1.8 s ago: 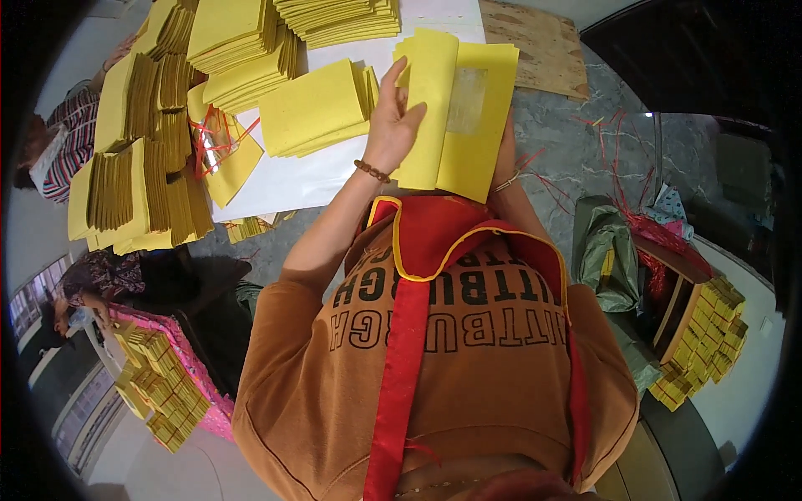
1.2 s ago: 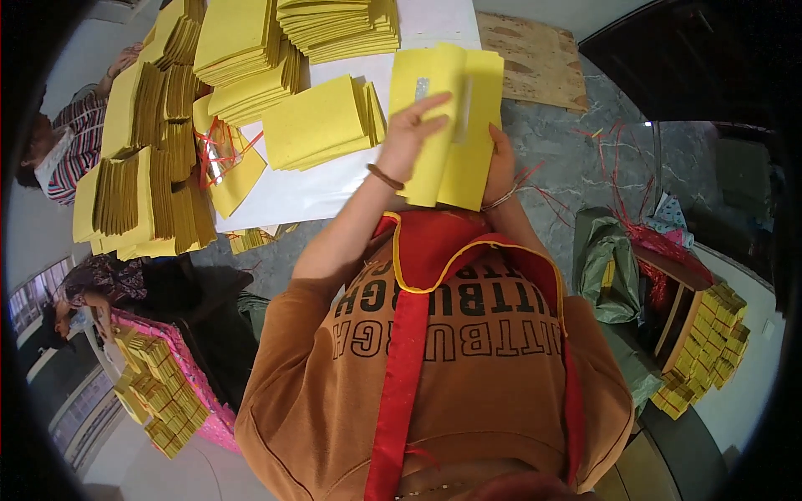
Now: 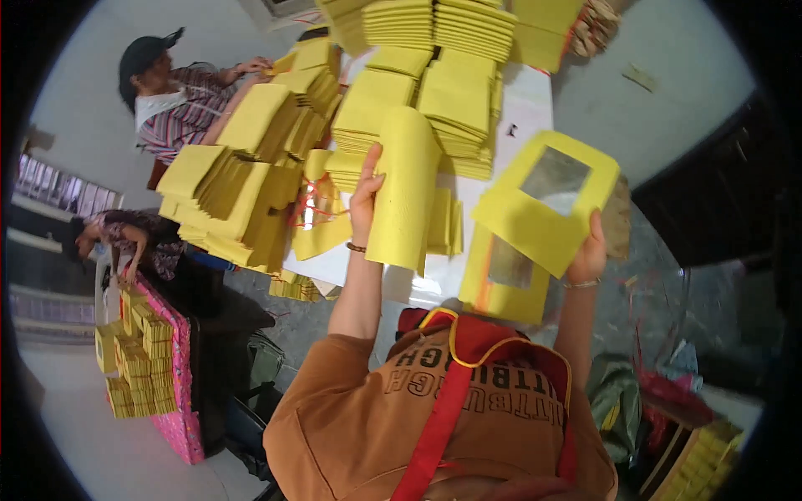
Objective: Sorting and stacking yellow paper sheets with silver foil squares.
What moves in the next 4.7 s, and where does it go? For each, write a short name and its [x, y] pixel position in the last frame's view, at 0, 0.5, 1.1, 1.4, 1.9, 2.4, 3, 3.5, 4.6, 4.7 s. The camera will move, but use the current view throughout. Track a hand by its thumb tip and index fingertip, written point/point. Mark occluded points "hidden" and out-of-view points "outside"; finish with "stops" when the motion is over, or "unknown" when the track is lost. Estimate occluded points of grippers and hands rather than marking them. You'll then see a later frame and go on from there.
folded bundle of yellow paper sheets: [403, 188] [501, 253] [493, 248] stops
yellow paper sheets with silver foil: [549, 198] [525, 256] [517, 255] [511, 252] [502, 255] [509, 260] stops
left hand: [380, 179]/[377, 145] [514, 258]/[516, 240] [504, 253]/[510, 230] [513, 253]/[509, 226] [510, 256]/[500, 226] [508, 256]/[505, 233] [511, 268]/[510, 231] [509, 247]/[506, 230] [497, 244]/[492, 244] [496, 242]/[495, 236]
right hand: [597, 214]/[581, 196] [533, 250]/[515, 239] [528, 253]/[515, 247] [521, 252]/[514, 249] [515, 250]/[509, 247] [524, 253]/[518, 245] [521, 253]/[521, 242] [515, 255]/[514, 250] stops

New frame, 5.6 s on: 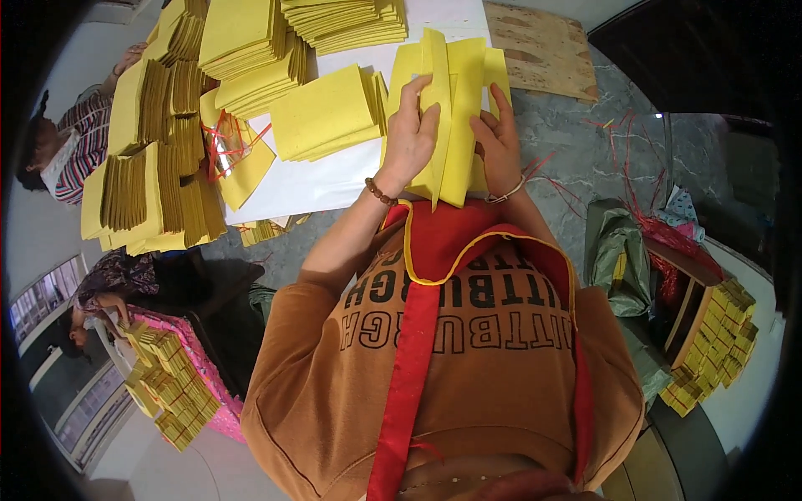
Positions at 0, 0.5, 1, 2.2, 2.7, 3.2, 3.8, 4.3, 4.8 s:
left hand: [432, 107]/[438, 99] [460, 118]/[446, 89] [458, 121]/[446, 90] [461, 119]/[448, 92] [458, 120]/[448, 93] [460, 129]/[450, 95] [433, 112]/[438, 107] [437, 117]/[445, 94] [455, 123]/[446, 96]
right hand: [473, 120]/[477, 91] [471, 117]/[460, 113] [471, 116]/[461, 114] [475, 117]/[466, 116] [477, 116]/[467, 116] [477, 116]/[468, 115] [474, 117]/[467, 117] [471, 117]/[461, 116] [466, 120]/[454, 115]

